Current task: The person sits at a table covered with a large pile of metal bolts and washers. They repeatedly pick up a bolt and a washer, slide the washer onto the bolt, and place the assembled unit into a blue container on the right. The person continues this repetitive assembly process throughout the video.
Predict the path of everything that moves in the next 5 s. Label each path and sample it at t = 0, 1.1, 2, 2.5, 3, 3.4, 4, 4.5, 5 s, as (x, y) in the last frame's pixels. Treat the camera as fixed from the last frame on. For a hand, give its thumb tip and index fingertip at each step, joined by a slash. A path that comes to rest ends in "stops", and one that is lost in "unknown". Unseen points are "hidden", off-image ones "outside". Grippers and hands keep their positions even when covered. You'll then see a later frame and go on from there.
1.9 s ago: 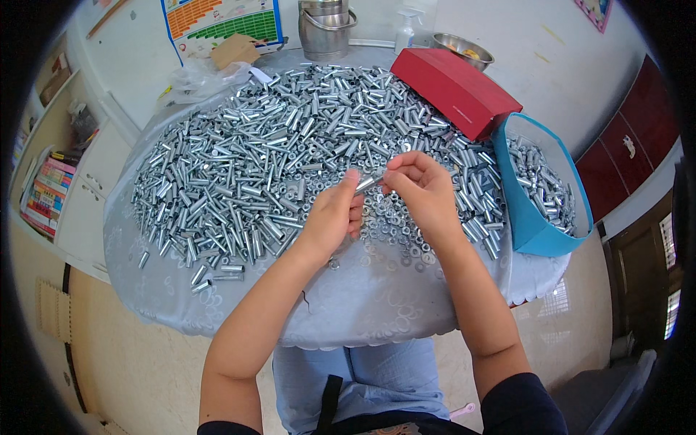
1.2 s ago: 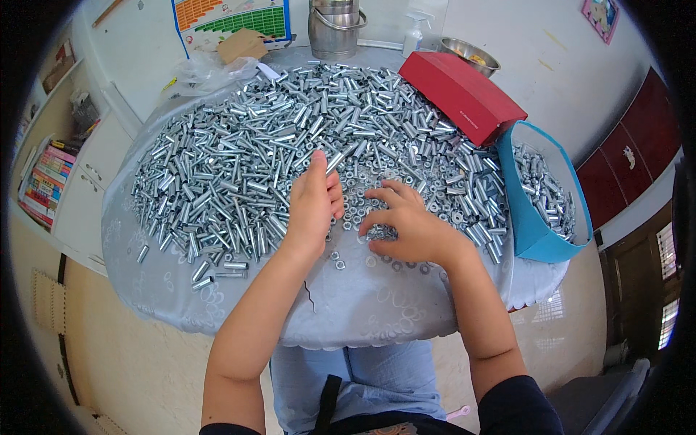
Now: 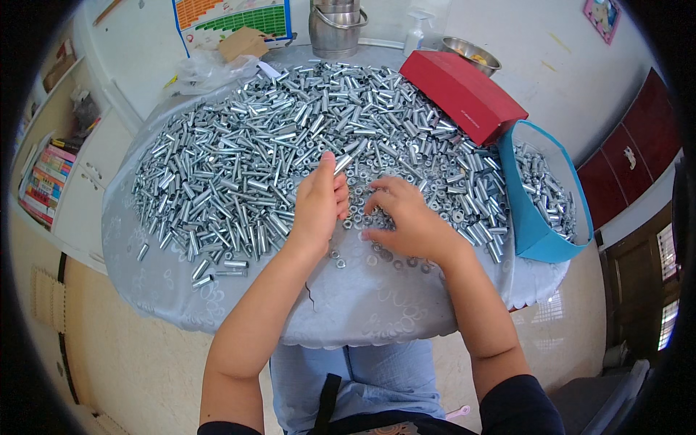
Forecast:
silver sleeved expansion bolt: (341, 165) (363, 177) (368, 182) (369, 182) (356, 177) (347, 178) (328, 174) (319, 173) (328, 174)
left hand: (328, 152)/(333, 190) (354, 161)/(349, 198) (360, 166)/(354, 202) (358, 165)/(360, 201) (341, 157)/(339, 197) (338, 164)/(332, 199) (327, 162)/(319, 194) (318, 163)/(313, 193) (325, 165)/(320, 193)
right hand: (373, 227)/(372, 212) (395, 172)/(399, 168) (390, 178)/(385, 167) (386, 180)/(377, 167) (373, 201)/(365, 159) (368, 211)/(358, 164) (372, 205)/(369, 153) (373, 210)/(366, 201) (361, 213)/(360, 203)

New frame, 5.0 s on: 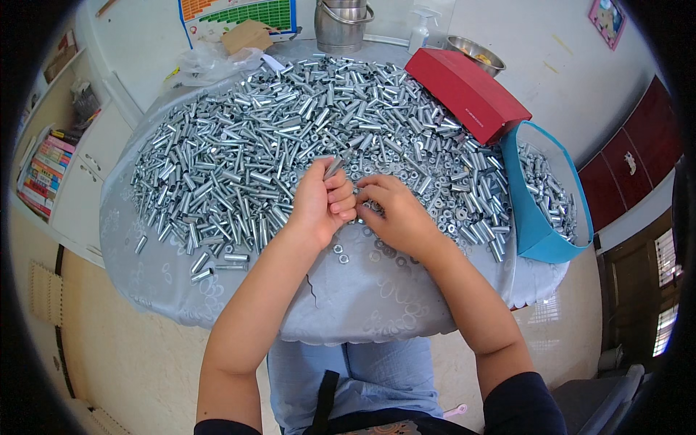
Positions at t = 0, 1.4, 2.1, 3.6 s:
silver sleeved expansion bolt: (332, 169) (352, 175) (334, 167) (339, 169)
left hand: (330, 159)/(324, 187) (349, 164)/(339, 195) (331, 158)/(325, 187) (338, 160)/(329, 189)
right hand: (364, 208)/(364, 199) (376, 191)/(369, 166) (377, 196)/(375, 167) (376, 219)/(372, 201)

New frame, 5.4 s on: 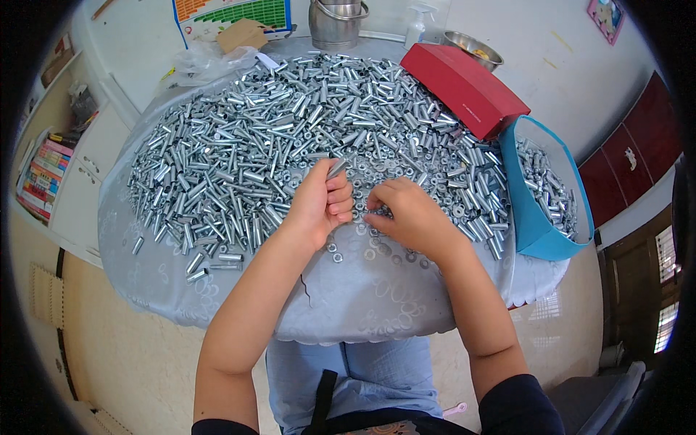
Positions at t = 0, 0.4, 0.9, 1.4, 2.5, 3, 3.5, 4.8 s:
silver sleeved expansion bolt: (336, 169) (338, 169) (359, 179) (359, 178) (365, 185) (364, 182) (362, 187) (369, 191)
small silver hex nut: hidden (372, 193) (379, 168) (377, 171) (382, 183) (377, 181) (375, 187) (384, 192)
left hand: (333, 159)/(326, 189) (335, 160)/(327, 189) (356, 168)/(338, 197) (352, 165)/(335, 194) (358, 163)/(347, 196) (353, 161)/(348, 198) (353, 162)/(353, 201) (362, 166)/(356, 205)
right hand: (374, 218)/(378, 208) (374, 202)/(378, 184) (381, 176)/(391, 164) (379, 181)/(378, 165) (383, 178)/(386, 203) (377, 183)/(384, 205) (375, 181)/(382, 200) (375, 192)/(387, 234)

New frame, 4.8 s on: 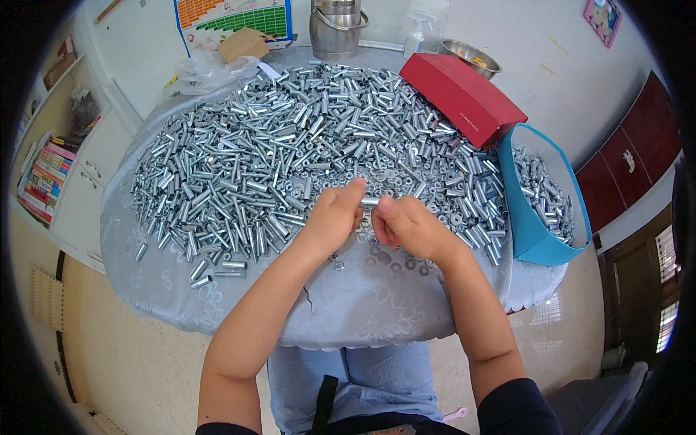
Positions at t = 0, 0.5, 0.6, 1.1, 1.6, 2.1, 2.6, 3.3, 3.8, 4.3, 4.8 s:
silver sleeved expansion bolt: (369, 201) (367, 199) (367, 200) (370, 203) (374, 207) (379, 213) (382, 218) (376, 208) (369, 201) stops
left hand: (361, 177)/(356, 214) (356, 175)/(353, 214) (357, 176)/(353, 214) (362, 182)/(361, 215) (366, 183)/(360, 223) (373, 189)/(363, 228) (378, 194)/(366, 234) (370, 185)/(363, 219) (362, 180)/(356, 213) (359, 178)/(355, 213) (364, 182)/(361, 215)
right hand: (374, 202)/(386, 243) (371, 217)/(385, 249) (370, 218)/(385, 250) (386, 212)/(387, 258) (416, 194)/(393, 261) (466, 165)/(415, 246) (473, 158)/(423, 232) (422, 178)/(402, 173) (372, 207)/(379, 207) (370, 219)/(377, 197) (369, 214)/(386, 209)

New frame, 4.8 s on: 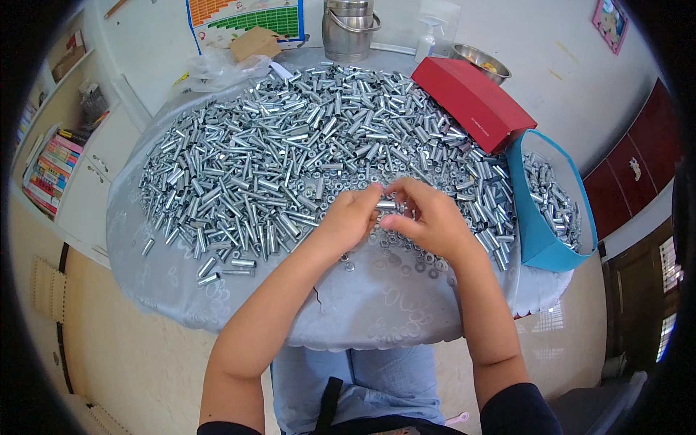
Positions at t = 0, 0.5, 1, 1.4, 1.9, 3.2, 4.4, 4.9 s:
silver sleeved expansion bolt: (385, 204) (384, 207) (382, 205) (383, 207) (384, 203) (382, 203) (390, 216) (390, 188)
left hand: (378, 184)/(374, 216) (378, 183)/(375, 217) (376, 181)/(374, 214) (378, 182)/(373, 216) (375, 182)/(371, 216) (369, 176)/(368, 217) (382, 194)/(368, 215) (367, 174)/(363, 200)
right hand: (383, 215)/(398, 212) (386, 220)/(395, 206) (384, 220)/(398, 212) (385, 216)/(398, 216) (385, 207)/(396, 206) (380, 216)/(401, 215) (394, 188)/(419, 235) (408, 170)/(416, 212)

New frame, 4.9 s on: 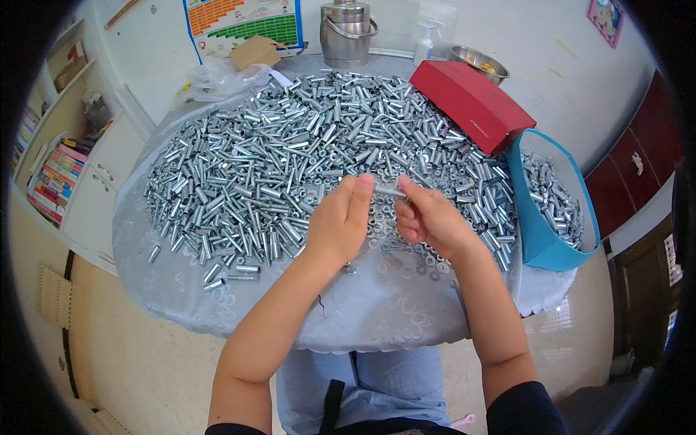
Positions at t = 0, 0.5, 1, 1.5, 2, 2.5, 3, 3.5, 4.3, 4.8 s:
silver sleeved expansion bolt: (388, 191) (543, 138) hidden hidden hidden hidden hidden hidden hidden hidden
bare silver bolt: hidden hidden hidden hidden hidden (232, 151) (226, 150) (260, 147) (407, 202) (403, 203)
left hand: (365, 179)/(363, 204) (373, 187)/(368, 195) (374, 189)/(361, 188) (222, 145)/(222, 132) (238, 155)/(227, 146) (235, 152)/(227, 156) (231, 152)/(225, 154) (266, 146)/(261, 145) (352, 171)/(345, 164) (257, 155)/(257, 140)
right hand: (405, 173)/(415, 215) (552, 147)/(536, 154) (459, 147)/(456, 165) (405, 179)/(412, 198) (399, 183)/(405, 202) (397, 187)/(402, 203) (397, 185)/(404, 204) (397, 186)/(393, 206) (410, 184)/(394, 194) (405, 188)/(389, 193)

